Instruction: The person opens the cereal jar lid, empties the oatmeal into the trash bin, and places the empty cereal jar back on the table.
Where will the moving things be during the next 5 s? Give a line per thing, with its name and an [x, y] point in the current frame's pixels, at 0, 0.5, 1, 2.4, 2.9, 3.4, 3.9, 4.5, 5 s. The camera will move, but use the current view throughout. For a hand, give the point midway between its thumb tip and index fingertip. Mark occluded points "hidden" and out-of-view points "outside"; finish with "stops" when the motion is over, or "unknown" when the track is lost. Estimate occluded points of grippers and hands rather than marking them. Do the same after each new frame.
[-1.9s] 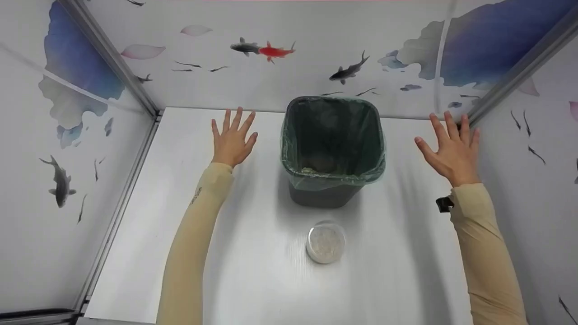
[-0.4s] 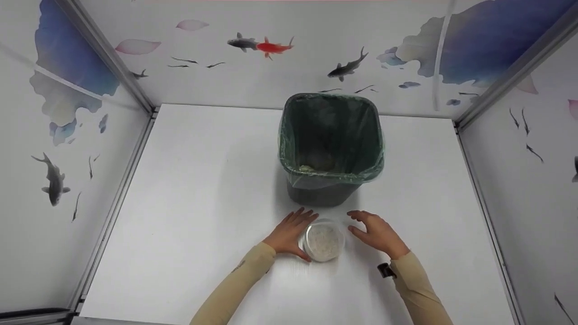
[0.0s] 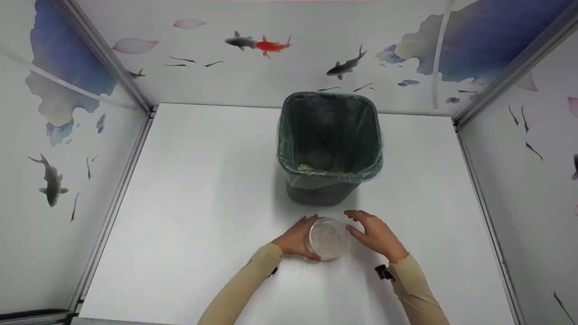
clear plastic cereal jar: [325, 241] [318, 226] [313, 223] [321, 235] [324, 236] [322, 243] [322, 244] [322, 243] [319, 247]
clear round jar lid: [329, 237] [330, 223] [332, 222] [339, 232] [342, 234] [341, 244] [343, 247] [342, 245] [339, 250]
left hand: [325, 238] [320, 225] [326, 223] [329, 235] [334, 237] [336, 243] [332, 245] stops
right hand: [349, 220] [353, 213] [333, 220] [340, 224] [337, 228] [336, 242] [338, 248] [336, 242] [333, 254]

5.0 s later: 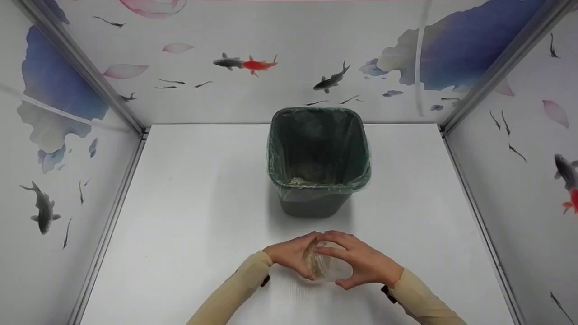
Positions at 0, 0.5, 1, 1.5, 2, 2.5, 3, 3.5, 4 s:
clear plastic cereal jar: [314, 260] [305, 265] [299, 246] [294, 234] [282, 224] [265, 209] [258, 187] [256, 171] [260, 153]
clear round jar lid: [332, 262] [329, 268] [354, 242] [368, 223] [372, 212] stops
left hand: [326, 258] [317, 261] [302, 245] [295, 235] [283, 225] [266, 212] [259, 191] [256, 176] [260, 159]
right hand: [329, 266] [331, 277] [346, 246] [364, 222] [370, 214] [372, 194] [378, 147] [364, 143] [364, 144]

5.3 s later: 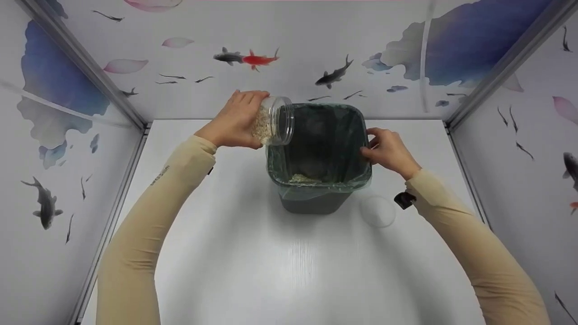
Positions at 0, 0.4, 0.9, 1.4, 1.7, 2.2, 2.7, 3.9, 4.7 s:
clear plastic cereal jar: [269, 121] [270, 121] [273, 119] [275, 120] [277, 119] [278, 120] stops
left hand: [270, 122] [273, 121] [275, 119] [278, 120] [279, 120] [280, 119] [281, 119] [282, 117] [285, 118]

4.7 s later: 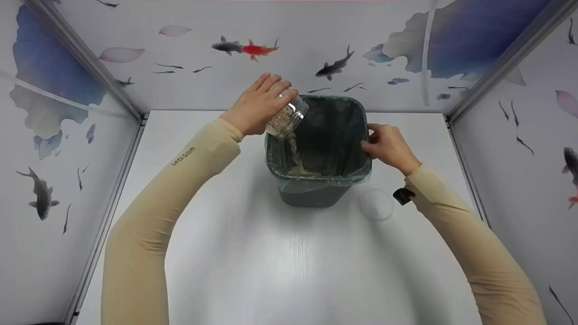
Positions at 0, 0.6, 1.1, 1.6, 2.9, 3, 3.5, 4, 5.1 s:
clear plastic cereal jar: [282, 112] [284, 111] [285, 112] [285, 111] [285, 104] [286, 104] [291, 109] [293, 106] [298, 97]
left hand: [285, 110] [287, 109] [288, 110] [289, 111] [291, 101] [292, 102] [302, 104] [310, 104] [310, 109]

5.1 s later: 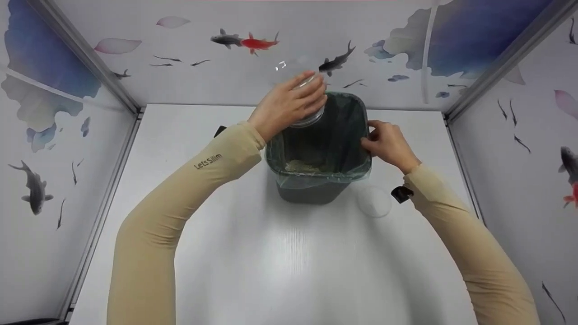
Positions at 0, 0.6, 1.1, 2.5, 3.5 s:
clear plastic cereal jar: [300, 92] [302, 88] [291, 95] [236, 164] [307, 223]
left hand: [311, 105] [313, 96] [302, 95] [234, 170] [305, 224]
right hand: [366, 134] [365, 133] [371, 130] [381, 182] [379, 192]

